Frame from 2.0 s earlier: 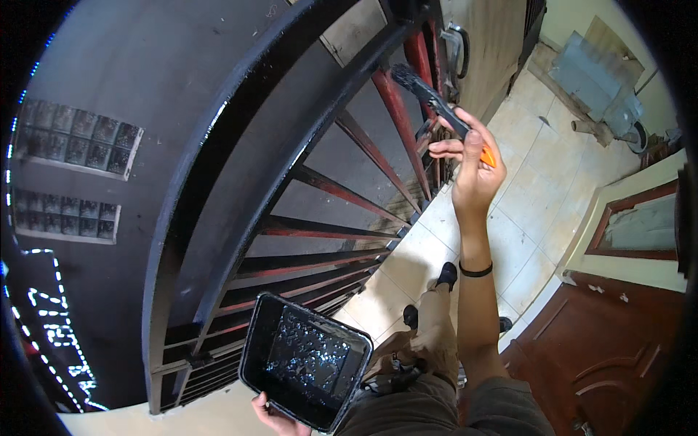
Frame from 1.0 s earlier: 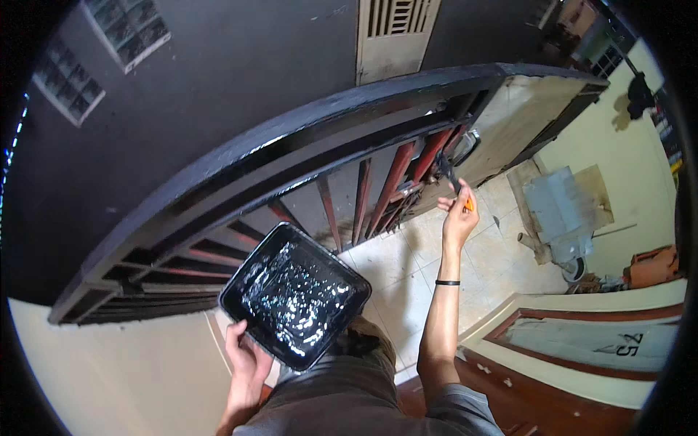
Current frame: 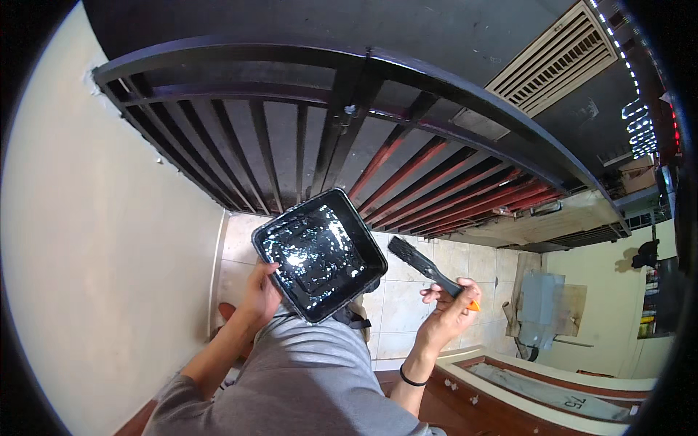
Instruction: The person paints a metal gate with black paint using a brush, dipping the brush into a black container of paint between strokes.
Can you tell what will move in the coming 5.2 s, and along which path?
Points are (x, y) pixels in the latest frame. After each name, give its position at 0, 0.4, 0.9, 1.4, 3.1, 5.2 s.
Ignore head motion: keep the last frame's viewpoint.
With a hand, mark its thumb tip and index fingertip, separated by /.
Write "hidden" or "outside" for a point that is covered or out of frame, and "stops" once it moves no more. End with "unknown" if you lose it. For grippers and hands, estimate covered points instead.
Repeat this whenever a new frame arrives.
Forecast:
paintbrush with orange-tipped handle: (435, 275) (294, 304) (203, 306) (313, 305) (567, 323) (563, 309)
square black paint container: (320, 256) (261, 265) (201, 275) (326, 266) (575, 306) (570, 291)
left hand: (274, 264)/(287, 245) (214, 278)/(233, 260) (163, 298)/(181, 282) (273, 273)/(292, 262) (574, 298)/(571, 297) (629, 387)/(636, 372)
right hand: (475, 288)/(460, 278) (293, 311)/(297, 301) (212, 340)/(203, 315) (453, 334)/(452, 327) (582, 324)/(578, 317) (588, 308)/(582, 301)

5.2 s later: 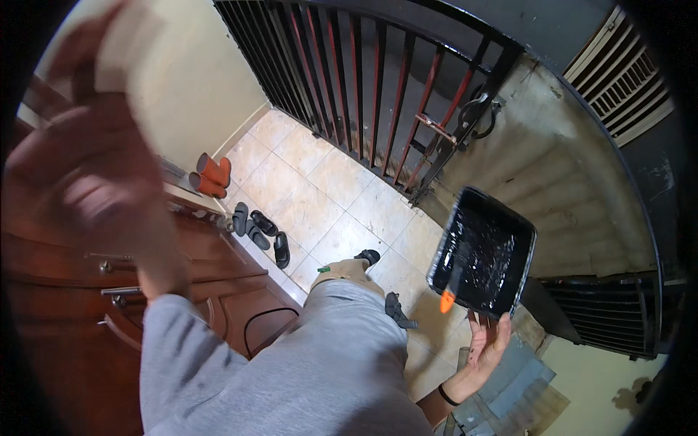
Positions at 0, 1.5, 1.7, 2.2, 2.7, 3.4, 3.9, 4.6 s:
paintbrush with orange-tipped handle: (455, 278) (263, 49) (268, 44) (266, 50) (278, 58) (307, 36) (313, 48) (313, 52)
square black paint container: (482, 253) (248, 72) (250, 62) (261, 63) (273, 66) (245, 69) (236, 74) (237, 73)
left hand: (77, 145)/(139, 31) (219, 76)/(232, 80) (224, 67)/(231, 71) (235, 57)/(252, 62) (250, 56)/(263, 64) (225, 60)/(236, 67) (218, 64)/(228, 71) (219, 62)/(229, 70)
right hand: (510, 322)/(508, 306) (266, 44)/(271, 44) (269, 47)/(272, 40) (263, 54)/(269, 47) (274, 62)/(280, 57) (310, 39)/(313, 39) (319, 52)/(319, 53) (317, 51)/(317, 53)

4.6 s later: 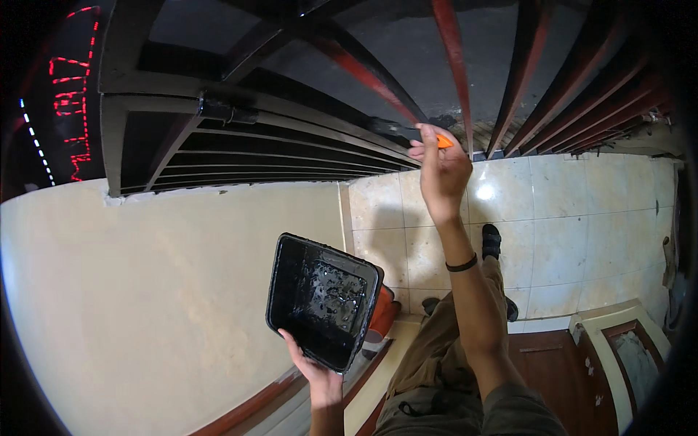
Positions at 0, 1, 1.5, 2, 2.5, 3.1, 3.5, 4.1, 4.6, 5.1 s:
paintbrush with orange-tipped handle: (410, 133) (332, 86) (368, 119) (396, 104) (403, 146) (399, 136) (396, 140) (407, 141) (439, 177) (441, 204)
square black paint container: (325, 301) (328, 299) (330, 302) (357, 256) (371, 240) (388, 239) (394, 234) (402, 229) (404, 227) (414, 220)
left hand: (281, 332)/(303, 307) (283, 330)/(306, 305) (285, 331)/(307, 305) (322, 288)/(342, 266) (350, 267)/(359, 247) (371, 265)/(377, 247) (374, 260)/(381, 242) (381, 255)/(388, 237) (383, 251)/(390, 235) (393, 241)/(397, 226)
right hand: (426, 127)/(417, 128) (389, 77)/(364, 80) (403, 107)/(386, 110) (430, 116)/(420, 104) (412, 146)/(411, 137) (405, 143)/(403, 134) (408, 142)/(405, 135) (412, 140)/(408, 133) (443, 169)/(440, 169) (438, 197)/(442, 197)

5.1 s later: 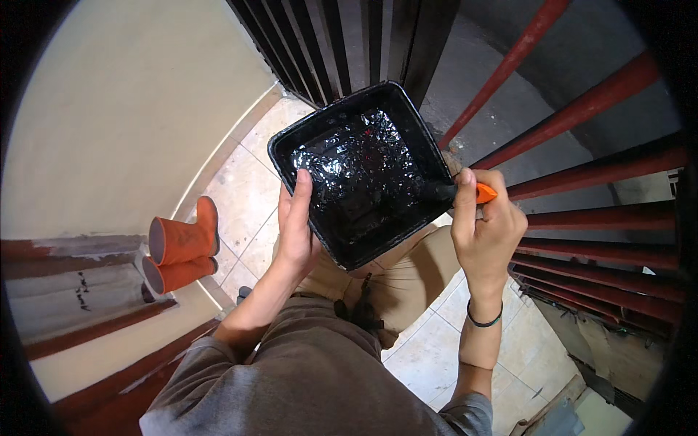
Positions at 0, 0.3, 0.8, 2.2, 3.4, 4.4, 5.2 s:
paintbrush with orange-tipped handle: (453, 192) (454, 199) (464, 183) (486, 113) (543, 90) hidden hidden
square black paint container: (362, 174) (360, 170) (354, 171) (308, 177) (303, 180) (316, 170) (310, 176)
left hand: (295, 169)/(323, 158) (290, 169)/(317, 156) (299, 168)/(328, 162) (254, 185)/(279, 172) (245, 196)/(277, 176) (251, 191)/(288, 167) (250, 196)/(286, 171)
right hand: (464, 176)/(467, 184) (457, 187)/(461, 190) (505, 202)/(484, 187) (499, 121)/(496, 111) (548, 96)/(551, 85) unknown

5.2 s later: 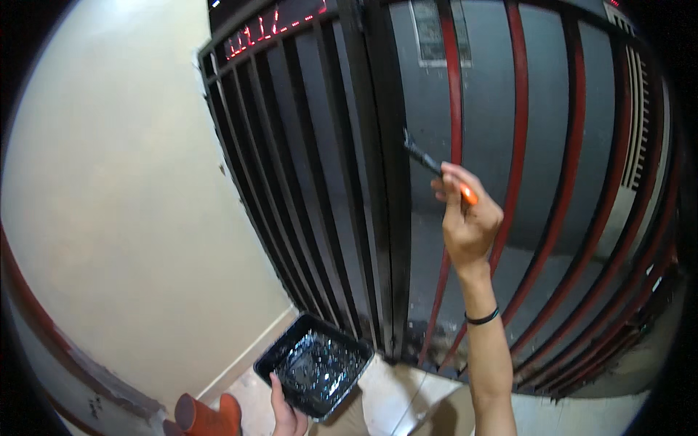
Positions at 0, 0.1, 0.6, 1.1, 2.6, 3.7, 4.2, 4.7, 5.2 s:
paintbrush with orange-tipped handle: (436, 169) (441, 223) (431, 358) (424, 379) (422, 357) (420, 330) (422, 334) (406, 346) (422, 363)
square black paint container: (314, 365) (314, 360) (338, 369) (370, 374) (324, 375) (322, 370) (321, 371) (319, 371) (311, 369)
left hand: (271, 375)/(297, 363) (271, 370)/(296, 360) (301, 371)/(318, 366) (329, 379)/(341, 372) (297, 375)/(303, 371) (293, 371)/(303, 367) (290, 373)/(301, 368) (288, 372)/(299, 367) (287, 372)/(293, 366)
right hand: (450, 176)/(450, 164) (448, 236)/(450, 224) (438, 360)/(436, 356) (426, 381)/(430, 379) (430, 358)/(425, 355) (428, 333)/(424, 329) (427, 336)/(425, 331) (396, 357)/(405, 345) (427, 366)/(424, 363)

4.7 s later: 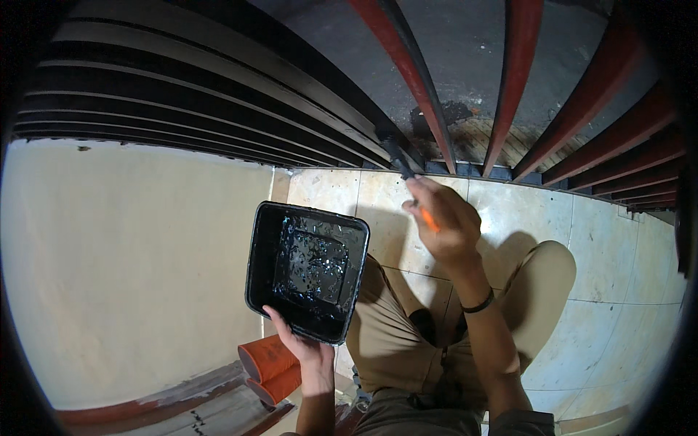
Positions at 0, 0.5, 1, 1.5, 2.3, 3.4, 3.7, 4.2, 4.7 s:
paintbrush with orange-tipped handle: (409, 180) (455, 179) (457, 181) (444, 175) (446, 179) (450, 180) (449, 181) (453, 182) (443, 182)
right hand: (401, 206)/(405, 182) (466, 181)/(459, 176) (467, 176)/(456, 175) (459, 178)/(450, 175) (467, 181)/(452, 181) (464, 179)/(455, 177) (468, 182)/(454, 182) (467, 181)/(457, 180) (452, 184)/(448, 182)

